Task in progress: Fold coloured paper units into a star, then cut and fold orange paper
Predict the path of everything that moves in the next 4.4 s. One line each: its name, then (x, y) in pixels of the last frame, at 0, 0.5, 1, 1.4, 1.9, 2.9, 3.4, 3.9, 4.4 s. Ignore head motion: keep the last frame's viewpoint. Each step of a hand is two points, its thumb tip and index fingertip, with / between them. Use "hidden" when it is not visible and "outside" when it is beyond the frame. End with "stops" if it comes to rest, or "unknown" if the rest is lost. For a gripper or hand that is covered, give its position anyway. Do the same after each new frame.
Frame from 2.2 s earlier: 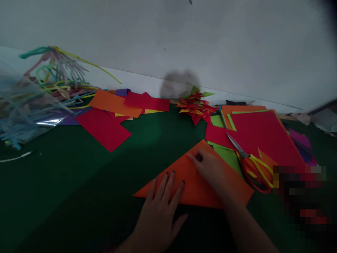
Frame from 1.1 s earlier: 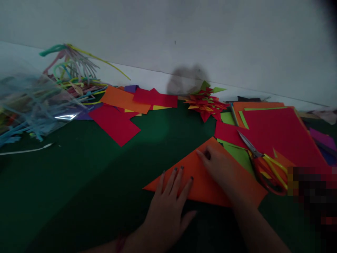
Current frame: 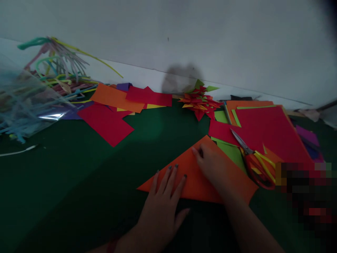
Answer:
right hand: (195, 149)/(200, 156) (195, 149)/(200, 156) (195, 150)/(197, 152) (186, 153)/(189, 138) unknown

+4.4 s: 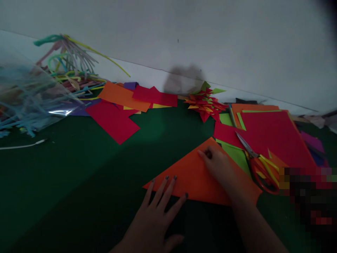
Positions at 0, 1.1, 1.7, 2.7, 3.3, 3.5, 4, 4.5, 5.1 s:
folded orange paper sheet: (203, 177) (203, 179) (202, 177) (203, 177) (217, 184) (221, 184) (203, 176) (201, 175) (217, 176)
left hand: (178, 235)/(188, 196) (183, 236)/(183, 188) (179, 230)/(183, 188) (177, 226)/(183, 190) (176, 226)/(182, 192) (178, 227)/(183, 193) (177, 223)/(183, 190) (177, 224)/(183, 189) (173, 223)/(182, 191)
right hand: (201, 151)/(205, 158) (200, 152)/(206, 158) (200, 152)/(206, 158) (201, 152)/(207, 158) (188, 170)/(182, 153) (189, 167)/(191, 153) (201, 153)/(207, 159) (202, 152)/(208, 159) (192, 165)/(188, 162)

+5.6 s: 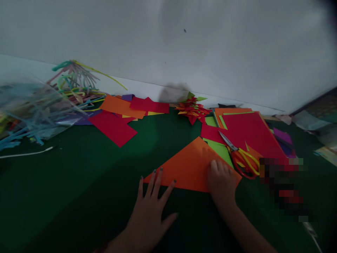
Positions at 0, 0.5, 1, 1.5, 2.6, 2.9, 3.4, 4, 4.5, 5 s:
folded orange paper sheet: (195, 169) (189, 169) (198, 171) (198, 170) (188, 163) (188, 158) (185, 153) (203, 142) (190, 142) (200, 138)
left hand: (174, 209)/(176, 181) (173, 208)/(176, 181) (159, 192)/(150, 168) (183, 188)/(180, 180) (165, 172)/(168, 167) (161, 172)/(162, 177) (157, 172)/(156, 175) (156, 164)/(162, 163) (141, 152)/(139, 159) (138, 153)/(138, 151)
right hand: (212, 168)/(210, 168) (196, 161)/(198, 153) (187, 163)/(189, 150) (212, 156)/(206, 151) (205, 170)/(201, 168) (207, 167)/(201, 165) (218, 155)/(208, 162) (212, 159)/(210, 153) (207, 164)/(207, 152) (216, 162)/(216, 149)

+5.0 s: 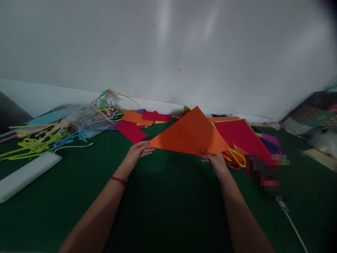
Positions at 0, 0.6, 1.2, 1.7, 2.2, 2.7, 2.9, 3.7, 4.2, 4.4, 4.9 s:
folded orange paper sheet: (191, 134) (181, 135) (184, 141) (177, 144) (177, 144) (178, 148) (177, 148) (180, 154) (181, 154) (178, 151) (176, 148)
left hand: (150, 144)/(150, 143) (169, 154)/(170, 159) (169, 154)/(170, 158) (161, 148)/(166, 148) (161, 148)/(166, 148) (163, 150)/(166, 156) (163, 150)/(165, 154) (166, 153)/(167, 159) (165, 153)/(167, 158) (164, 153)/(167, 155) (161, 150)/(162, 155)
right hand: (202, 150)/(204, 143) (209, 144)/(199, 146) (176, 163)/(178, 168) (172, 169)/(175, 171) (172, 169)/(174, 170) (179, 159)/(180, 159) (186, 155)/(187, 162) (205, 148)/(205, 152) (213, 144)/(209, 154) (201, 148)/(196, 154) (183, 155)/(176, 164)

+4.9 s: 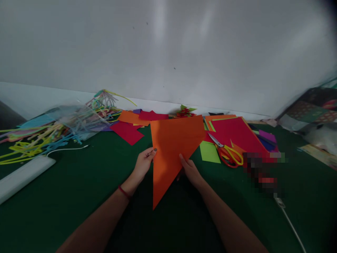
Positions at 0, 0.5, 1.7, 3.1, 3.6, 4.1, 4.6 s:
folded orange paper sheet: (172, 148) (173, 141) (172, 147) (195, 132) (189, 131) (175, 139) (175, 144)
right hand: (179, 155)/(173, 164) (171, 166)/(168, 171) (180, 159)/(179, 166) (211, 144)/(210, 148) (205, 146)/(204, 150) (188, 152)/(188, 149) (220, 144)/(217, 143)

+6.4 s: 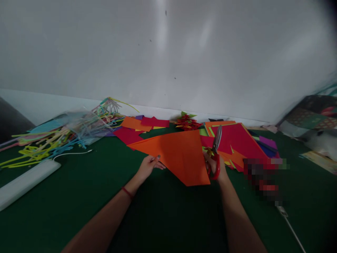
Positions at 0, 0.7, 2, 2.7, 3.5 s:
folded orange paper sheet: (180, 153) (179, 152) (171, 113) (179, 134) (180, 141)
red and yellow scissors: (215, 152) (214, 152) hidden (188, 156) (190, 156)
left hand: (162, 156)/(158, 161) (165, 154)/(164, 158) (168, 126)/(167, 124) (177, 146)/(175, 141) (178, 145)/(177, 143)

